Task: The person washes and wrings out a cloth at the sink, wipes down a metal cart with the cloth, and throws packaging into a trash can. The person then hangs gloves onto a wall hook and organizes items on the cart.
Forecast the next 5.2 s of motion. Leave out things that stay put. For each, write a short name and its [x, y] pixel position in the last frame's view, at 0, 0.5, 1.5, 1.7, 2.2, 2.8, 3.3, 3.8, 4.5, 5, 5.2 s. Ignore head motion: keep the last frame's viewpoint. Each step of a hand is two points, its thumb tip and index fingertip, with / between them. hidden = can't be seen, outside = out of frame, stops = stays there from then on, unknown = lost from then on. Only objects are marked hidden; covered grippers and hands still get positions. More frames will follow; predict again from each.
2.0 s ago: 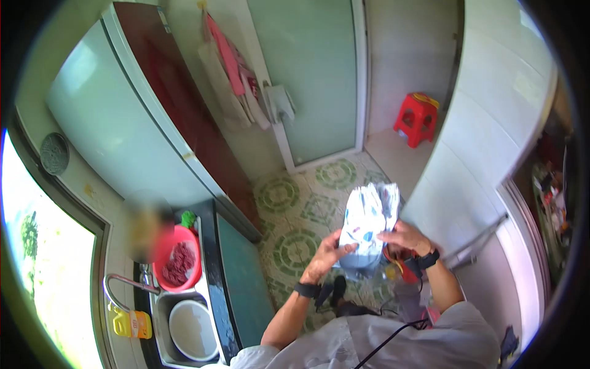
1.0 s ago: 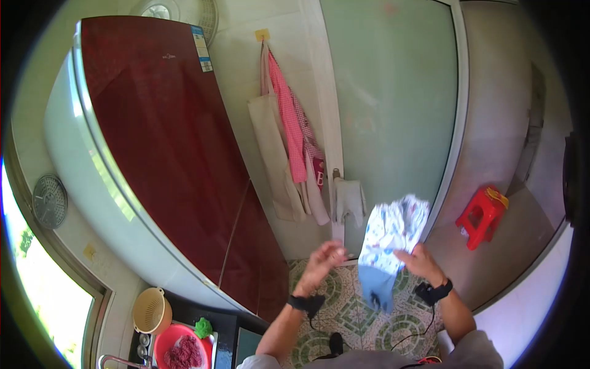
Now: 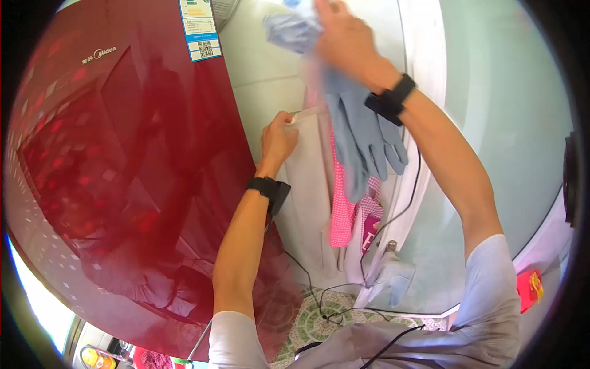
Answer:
blue rubber gloves with patterned cuffs: [343, 92] [328, 138] [339, 97] [314, 98] [307, 132] [320, 151] [323, 155] [326, 168] stops
beige cloth tote bag: [309, 184] [302, 202] [304, 191] [299, 200] [293, 189] [298, 202] [300, 197] [295, 207] stops
left hand: [291, 131]/[289, 116] [288, 133]/[288, 126] [282, 108]/[279, 109] [277, 101]/[275, 105] [284, 99]/[281, 104] [282, 110]/[280, 115] [288, 112]/[286, 121] [318, 213]/[324, 214] outside unknown
right hand: [323, 36]/[319, 15] [289, 109]/[290, 99] [356, 23]/[362, 19] [323, 34]/[332, 29] [291, 88]/[292, 83] [295, 122]/[295, 121] [316, 109]/[320, 108] [408, 277]/[413, 283] unknown

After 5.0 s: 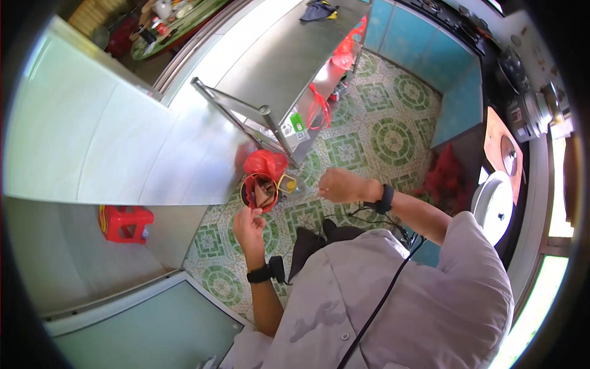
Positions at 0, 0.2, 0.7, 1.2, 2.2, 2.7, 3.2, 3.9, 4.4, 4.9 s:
red plastic string: [318, 108] [318, 108] [318, 108] [313, 108] [247, 243] [186, 308] [146, 303] [94, 237] hidden hidden
left hand: [245, 210]/[248, 211] [265, 171]/[268, 174] [305, 125]/[307, 130] [315, 146]/[315, 151] [231, 243]/[240, 239] [179, 314]/[180, 305] [143, 310]/[144, 304] [121, 277]/[123, 274] [117, 268]/[119, 266] [124, 252]/[126, 250]
right hand: [321, 194]/[328, 192] [344, 169]/[350, 171] [342, 113]/[346, 113] [315, 100]/[318, 96] [266, 242]/[266, 242] [194, 310]/[201, 307] [148, 304]/[153, 300] [96, 240]/[97, 236] [114, 233]/[117, 228] [178, 248]/[184, 248]

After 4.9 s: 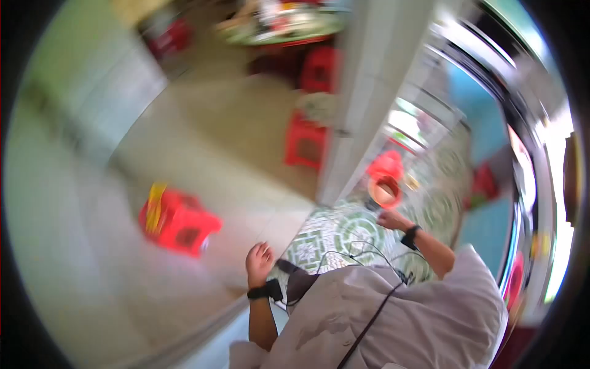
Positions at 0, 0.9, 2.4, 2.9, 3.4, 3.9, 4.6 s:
clear bag of white items: hidden [443, 122] [395, 126] [425, 121] [447, 135] [463, 124] [442, 87]
clear packaging with green label: [412, 134] [412, 134] [412, 134] [412, 134] [411, 134] [419, 131] [425, 131]
left hand: [261, 248]/[263, 245] [454, 180]/[453, 182] [398, 130]/[399, 134] [428, 123]/[426, 124] [450, 137]/[448, 138] [466, 123]/[464, 124] [455, 92]/[450, 91]
right hand: [379, 221]/[382, 222] [476, 234]/[473, 237] [483, 191]/[482, 194] [464, 157]/[464, 158] [422, 143]/[421, 145] [427, 136]/[427, 137] [434, 139]/[434, 140]

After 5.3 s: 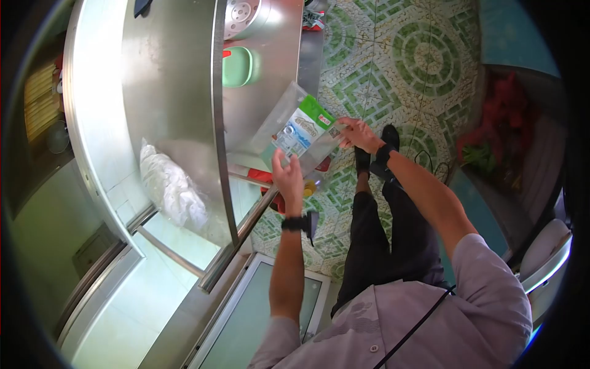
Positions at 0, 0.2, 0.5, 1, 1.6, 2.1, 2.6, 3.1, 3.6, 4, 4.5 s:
clear packaging with green label: [300, 131] [305, 130] [312, 132] [340, 175] [281, 262] [270, 259] [267, 214] [281, 185] stops
left hand: [295, 157]/[282, 150] [295, 130]/[280, 123] [294, 145]/[288, 141] [295, 220]/[294, 214] [272, 268]/[272, 263] [267, 254]/[265, 252] [266, 215]/[267, 210] [284, 193]/[283, 190] [285, 203]/[288, 197] [282, 213]/[286, 208] [285, 231]/[288, 228]
right hand: [341, 130]/[336, 120] [346, 131]/[341, 124] [361, 129]/[355, 122] [401, 155]/[395, 150] [320, 246]/[319, 237] [286, 255]/[279, 250] [285, 228]/[278, 223] [288, 203]/[280, 194] [281, 192]/[283, 184] [295, 212]/[300, 210] [313, 118]/[319, 116]

